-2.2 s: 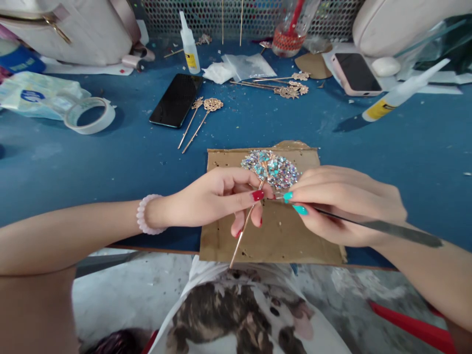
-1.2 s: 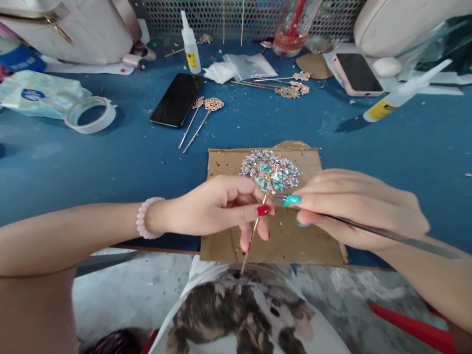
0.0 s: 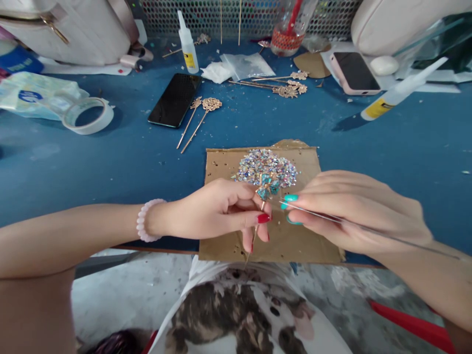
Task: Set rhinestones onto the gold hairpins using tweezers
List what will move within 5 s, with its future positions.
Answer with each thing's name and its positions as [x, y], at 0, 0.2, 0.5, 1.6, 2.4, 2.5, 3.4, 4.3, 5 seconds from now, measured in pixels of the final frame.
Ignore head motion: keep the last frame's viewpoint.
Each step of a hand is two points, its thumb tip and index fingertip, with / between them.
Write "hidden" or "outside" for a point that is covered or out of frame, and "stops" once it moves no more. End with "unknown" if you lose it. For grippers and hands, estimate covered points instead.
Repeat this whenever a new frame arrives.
metal tweezers: [365, 229] [367, 231] [368, 237] [367, 244] [363, 223] [362, 222] [355, 270] [362, 260] [364, 259]
left hand: [265, 219]/[263, 226] [267, 222]/[263, 228] [267, 223]/[264, 230] [263, 225]/[265, 235] [264, 224]/[268, 231] stops
right hand: [287, 207]/[291, 212] [287, 208]/[292, 214] [287, 208]/[296, 218] [293, 214]/[297, 220] [292, 205]/[292, 215] [288, 205]/[290, 216] [288, 222]/[290, 224] [290, 215]/[297, 221] [294, 213]/[298, 219]

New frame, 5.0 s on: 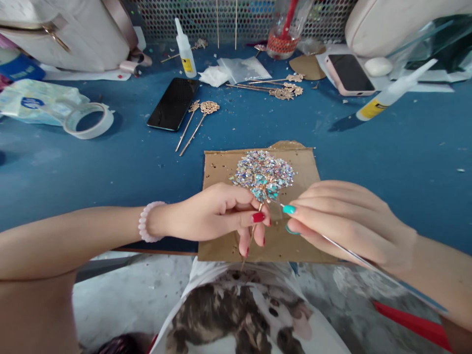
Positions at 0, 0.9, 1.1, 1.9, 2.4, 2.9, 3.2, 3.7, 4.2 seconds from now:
gold hairpin with turquoise rhinestones: [260, 208] [262, 219] [262, 224] [256, 241] stops
metal tweezers: [355, 257] [357, 263] [355, 274] [337, 280] [337, 275] [330, 278] [328, 278] [329, 277] [340, 279]
left hand: [268, 218]/[265, 230] [270, 225]/[264, 246] [271, 228]/[260, 251] [270, 225]/[243, 248] [270, 224]/[248, 273] [270, 230]/[237, 266] [273, 235]/[241, 273] [271, 226]/[244, 265] [271, 225]/[251, 279]
right hand: [289, 213]/[293, 219] [293, 222]/[298, 221] [289, 225]/[297, 228] [281, 232]/[295, 236] [274, 227]/[287, 234] [273, 236]/[287, 246] [275, 235]/[283, 247] [278, 239]/[286, 244] [283, 239]/[285, 237]

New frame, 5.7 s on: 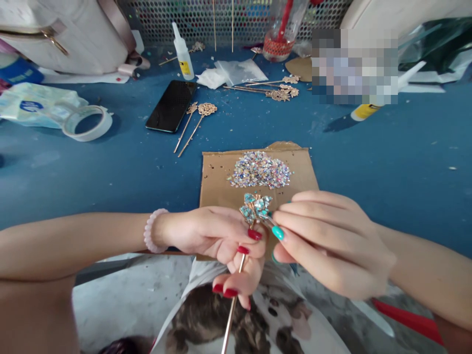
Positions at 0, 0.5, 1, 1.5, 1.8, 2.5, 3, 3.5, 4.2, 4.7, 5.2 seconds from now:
gold hairpin with turquoise rhinestones: [246, 243] [244, 246] [244, 248] [244, 207] [220, 112] [210, 121] [217, 120] [223, 77] outside [249, 1] [248, 2]
metal tweezers: [328, 278] [335, 280] [331, 280] [332, 263] [313, 247] [299, 239] [293, 231] [284, 229] [280, 240] [292, 235] [292, 229]
left hand: [266, 235]/[230, 261] [260, 237]/[237, 262] [263, 240]/[238, 254] [257, 189]/[244, 209] [225, 123]/[239, 141] [222, 142]/[223, 158] [227, 160]/[227, 173] [239, 132]/[237, 135] [258, 45]/[253, 44] unknown
right hand: [274, 243]/[284, 247] [282, 249]/[288, 247] [277, 243]/[287, 246] [284, 236]/[287, 237] [281, 222]/[277, 223] [275, 216]/[267, 216] [270, 212]/[262, 212] [263, 214]/[258, 215] [260, 230]/[254, 232] [266, 232]/[259, 234] [268, 225]/[260, 229]

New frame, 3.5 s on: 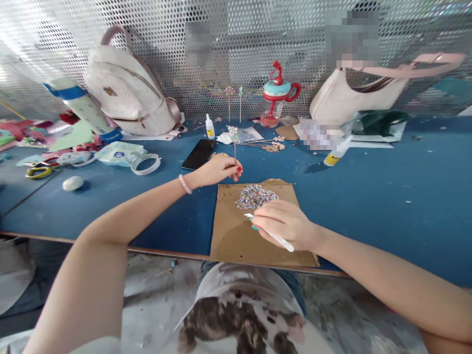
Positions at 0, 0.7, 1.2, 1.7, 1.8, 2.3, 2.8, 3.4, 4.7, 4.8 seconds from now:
gold hairpin with turquoise rhinestones: [235, 148] [251, 102] stops
metal tweezers: [271, 232] [270, 243] [277, 239] [277, 234] [276, 234] [273, 231] [269, 230] [272, 211] stops
left hand: [243, 172]/[242, 173] [257, 119]/[254, 118] unknown
right hand: [257, 223]/[254, 222] [256, 235]/[252, 238] [259, 235]/[255, 239] [260, 230]/[256, 235] [259, 230]/[256, 235] [257, 228]/[254, 233] [256, 228]/[253, 233] [254, 218]/[253, 216] stops

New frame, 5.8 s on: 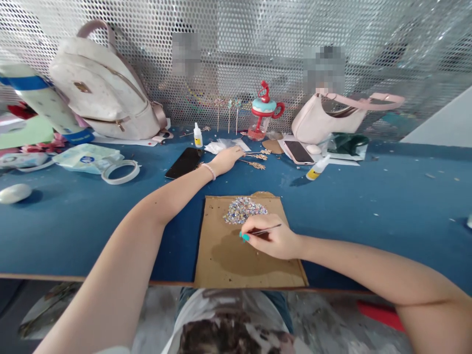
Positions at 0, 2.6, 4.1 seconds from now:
metal tweezers: [261, 230] [260, 232] [309, 241]
gold hairpin with large ornate head: [249, 163] [249, 163] [247, 202]
left hand: [243, 163]/[245, 156] [245, 169]/[249, 161] [252, 206]/[246, 211]
right hand: [243, 239]/[243, 237] [242, 240]/[243, 239] [274, 236]/[271, 230]

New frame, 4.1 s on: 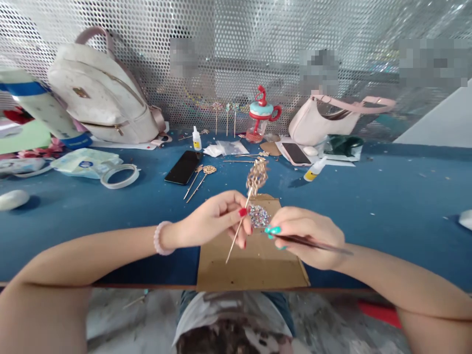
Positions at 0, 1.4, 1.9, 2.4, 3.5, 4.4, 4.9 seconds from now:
metal tweezers: [308, 242] [298, 232] [298, 231] [300, 233] [295, 232] [299, 248] [302, 246]
gold hairpin with large ornate head: [246, 205] [249, 236] [248, 237] [247, 239] [247, 240] stops
left hand: [252, 209]/[246, 214] [246, 245]/[245, 245] [248, 245]/[245, 245] [248, 246]/[244, 245] [249, 247]/[244, 246] [250, 249]/[246, 250] [250, 250]/[245, 251]
right hand: [274, 238]/[271, 232] [272, 225]/[271, 225] [271, 222]/[270, 223] [273, 222]/[271, 225] [273, 227]/[272, 226] [276, 233]/[268, 236] [274, 231]/[270, 236]

